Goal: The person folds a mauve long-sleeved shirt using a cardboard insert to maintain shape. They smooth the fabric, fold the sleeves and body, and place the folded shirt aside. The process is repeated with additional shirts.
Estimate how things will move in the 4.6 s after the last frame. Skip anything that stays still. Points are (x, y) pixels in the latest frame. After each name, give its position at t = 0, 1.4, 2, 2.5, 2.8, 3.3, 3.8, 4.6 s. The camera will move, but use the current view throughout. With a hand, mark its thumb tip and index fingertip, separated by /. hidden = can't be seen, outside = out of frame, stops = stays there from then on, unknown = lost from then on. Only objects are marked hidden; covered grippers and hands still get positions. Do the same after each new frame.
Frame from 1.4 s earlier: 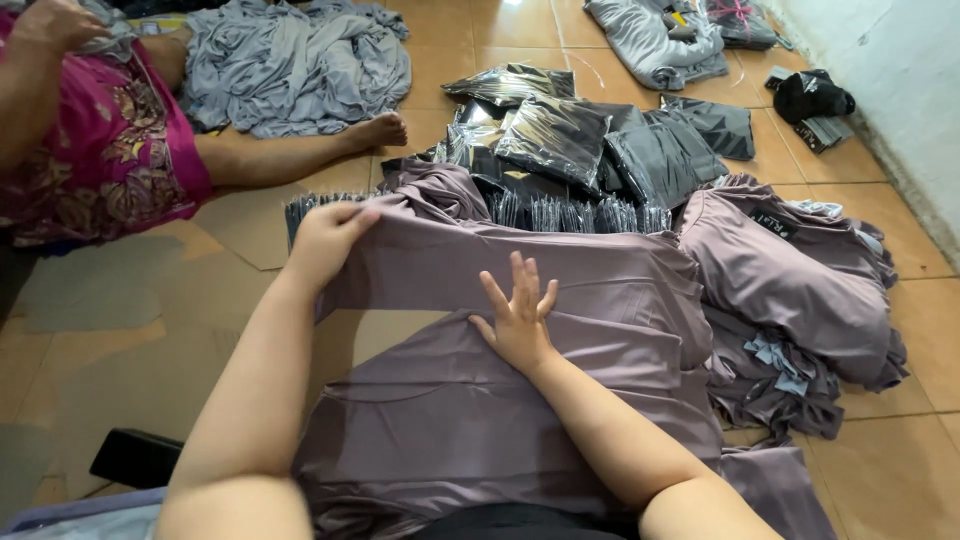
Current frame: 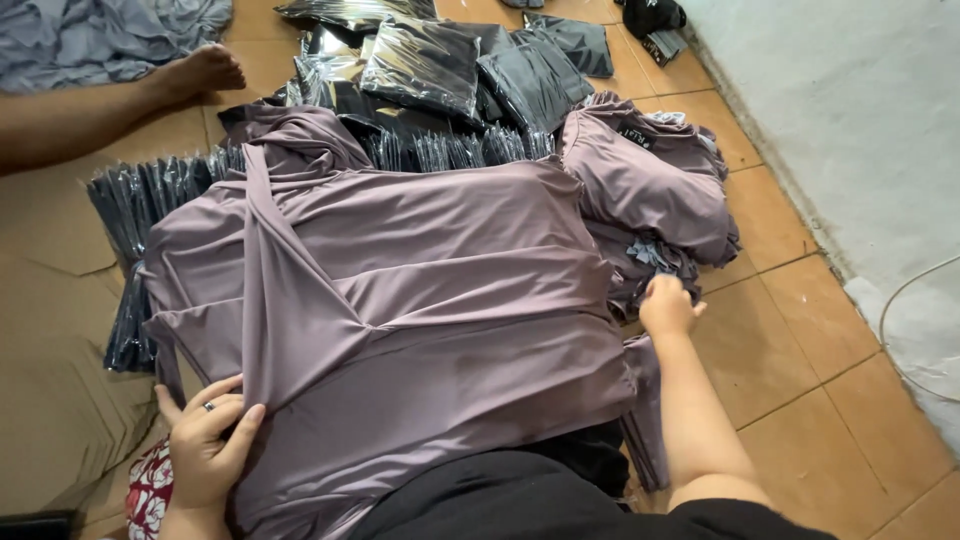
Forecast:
mauve long-sleeved shirt: (405, 322) (331, 327) (387, 366) (426, 348) (426, 349) (414, 337) (400, 332) (401, 335)
left hand: (257, 409)/(251, 432) (267, 399)/(258, 410) (257, 415)/(275, 404) (281, 356)/(275, 379) (330, 348)/(324, 331) (455, 406)/(453, 319) stops
right hand: (653, 297)/(652, 287) (393, 134)/(360, 134) (700, 357)/(692, 387) (639, 286)/(646, 268) (603, 295)/(599, 297) (596, 287)/(610, 279) (575, 282)/(588, 258) (602, 294)/(596, 282)

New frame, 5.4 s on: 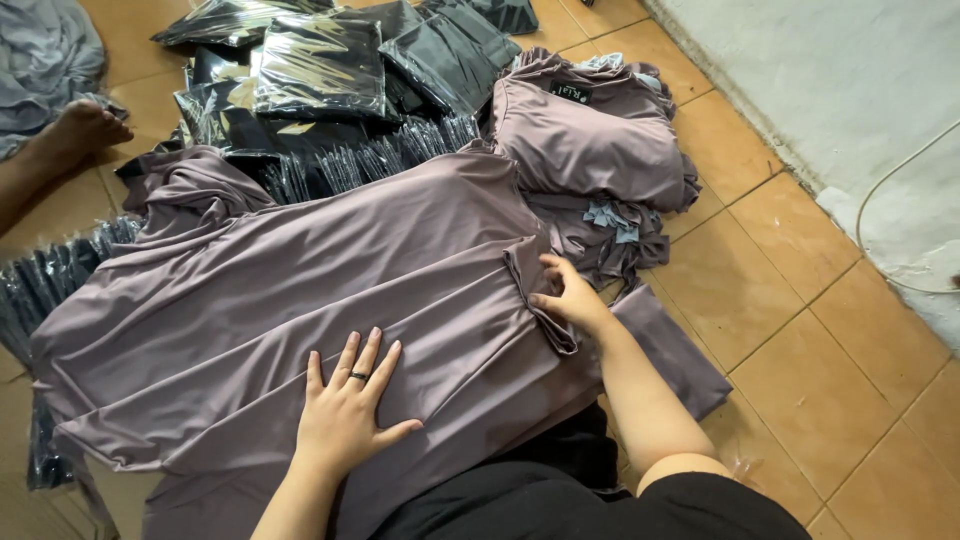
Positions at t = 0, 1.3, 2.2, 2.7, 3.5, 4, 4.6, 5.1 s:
mauve long-sleeved shirt: (353, 375) (240, 482) (235, 489) (261, 462) (530, 262) (705, 324) (645, 350) (645, 350)
mauve long-sleeved shirt: (300, 262) (300, 262) (300, 262) (300, 262) (300, 262) (300, 262) (300, 262) (334, 360)
left hand: (421, 426)/(397, 347) (178, 489)/(171, 434) outside/(108, 510) (226, 498)/(171, 461) (244, 416)/(233, 374) (367, 349)/(370, 311) (331, 364)/(323, 323) (243, 450)/(193, 416)
right hand: (529, 297)/(545, 257) (447, 476)/(404, 455) (389, 385)/(382, 360) (345, 403)/(342, 382) (600, 298)/(607, 278) (713, 378)/(712, 380) (702, 363)/(746, 365) (406, 257)/(396, 217)

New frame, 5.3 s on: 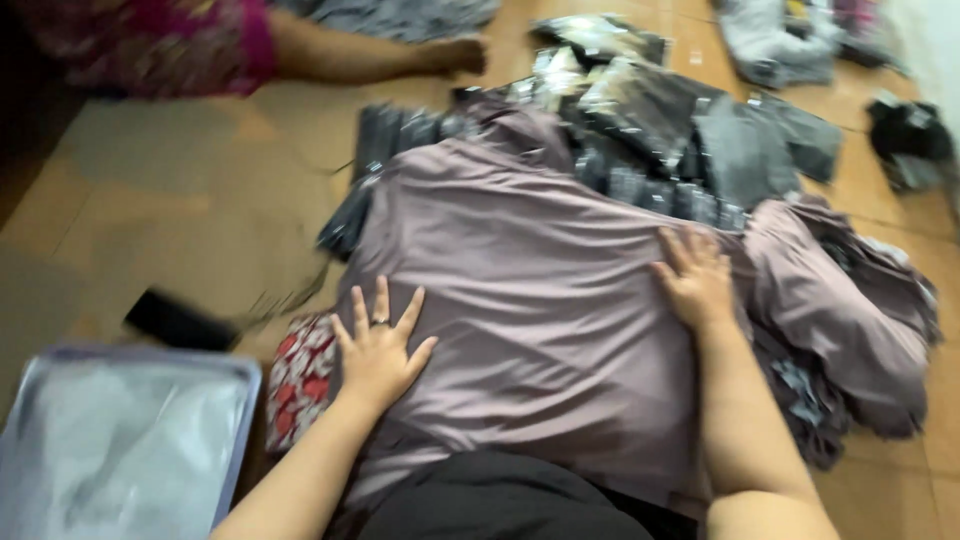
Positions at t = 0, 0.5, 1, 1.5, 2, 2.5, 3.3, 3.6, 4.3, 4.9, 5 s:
mauve long-sleeved shirt: (525, 307) (517, 300) (519, 296) (519, 296) (519, 296) (519, 296) (519, 296) (574, 321) (566, 337) stops
cardboard insert: hidden hidden hidden (213, 255) (199, 246) (239, 176) (499, 264) (454, 262) (456, 273) stops
left hand: (433, 343)/(422, 295) (439, 355)/(443, 308) (277, 298)/(241, 283) (254, 296)/(246, 295) (239, 287)/(228, 302) (203, 233)/(203, 232) (339, 295)/(304, 266) (357, 341)/(344, 329) (341, 387)/(329, 394) (353, 424)/(344, 430) (355, 463)/(345, 453)
right hand: (654, 264)/(664, 230) (631, 268)/(651, 237) (632, 266)/(658, 233) (631, 263)/(657, 231) (631, 263)/(657, 231) (635, 269)/(662, 234) (638, 325)/(620, 306) (494, 361)/(465, 342) (480, 369)/(458, 347) (488, 428)/(465, 419) (527, 426)/(507, 420)

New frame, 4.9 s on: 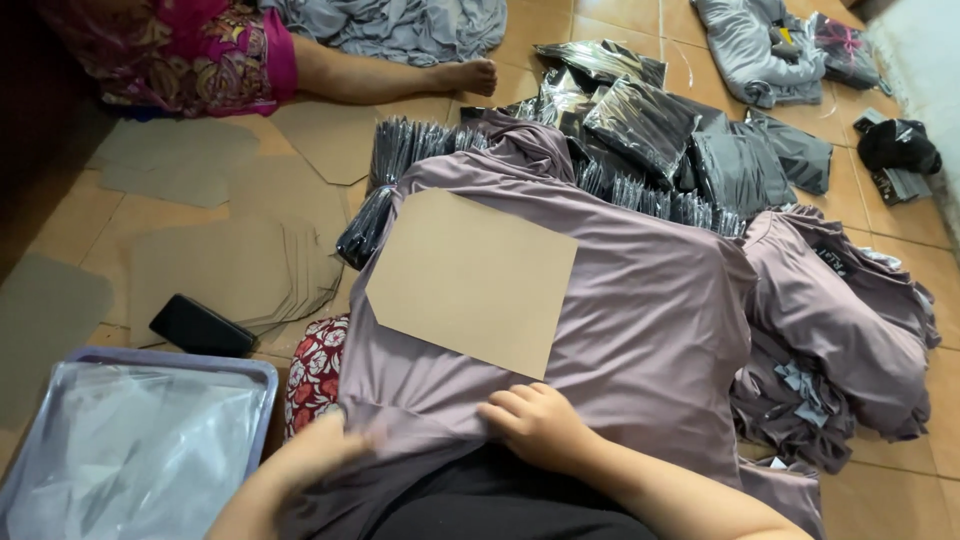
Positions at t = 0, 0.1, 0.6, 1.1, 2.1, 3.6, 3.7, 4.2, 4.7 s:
mauve long-sleeved shirt: (578, 330) (572, 331) (560, 336) (573, 337) (559, 301) (555, 336) (556, 336) (545, 338) (555, 305)
left hand: (377, 416)/(367, 426) (379, 455)/(367, 447) (328, 502)/(332, 497) (266, 508)/(244, 538) (406, 272)/(391, 272) (414, 281)/(407, 281) (416, 277)/(408, 276) (487, 345)/(497, 327) (467, 287)/(453, 246)
right hand: (507, 419)/(486, 410) (545, 418)/(525, 412) (771, 496)/(735, 447) (806, 467)/(779, 462) (773, 389)/(761, 377) (744, 388)/(741, 380) (742, 385)/(740, 377) (582, 260)/(573, 248) (550, 252)/(549, 260)

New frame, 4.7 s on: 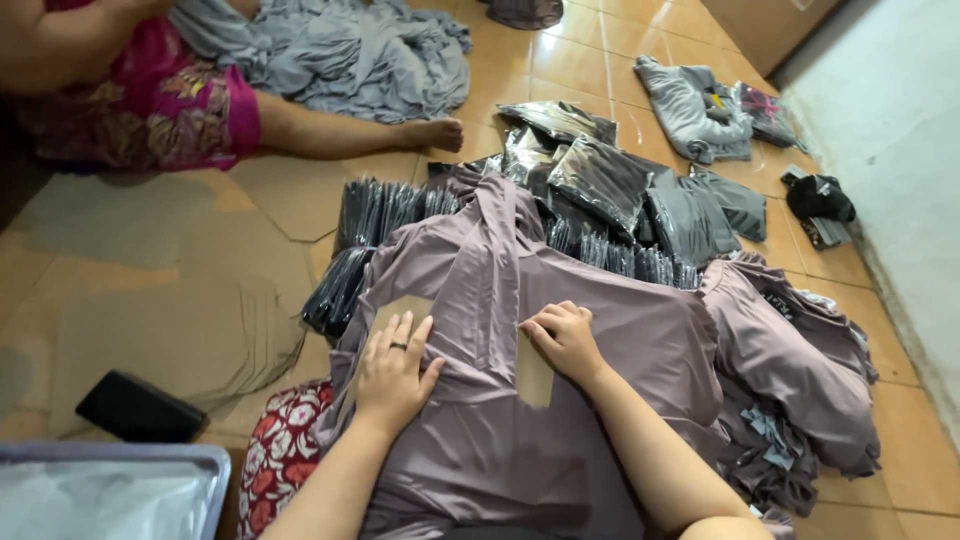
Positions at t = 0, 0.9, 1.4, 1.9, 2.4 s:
mauve long-sleeved shirt: (533, 375) (523, 371) (547, 386) (560, 375) (560, 376)
left hand: (442, 361)/(427, 318) (428, 360)/(418, 325) (406, 354)/(409, 347) (403, 357)/(411, 362) (403, 359)/(415, 360)
right hand: (525, 322)/(524, 329) (685, 119)/(700, 114) (749, 211)/(748, 206) (731, 427)/(729, 427) (735, 423)/(715, 417)

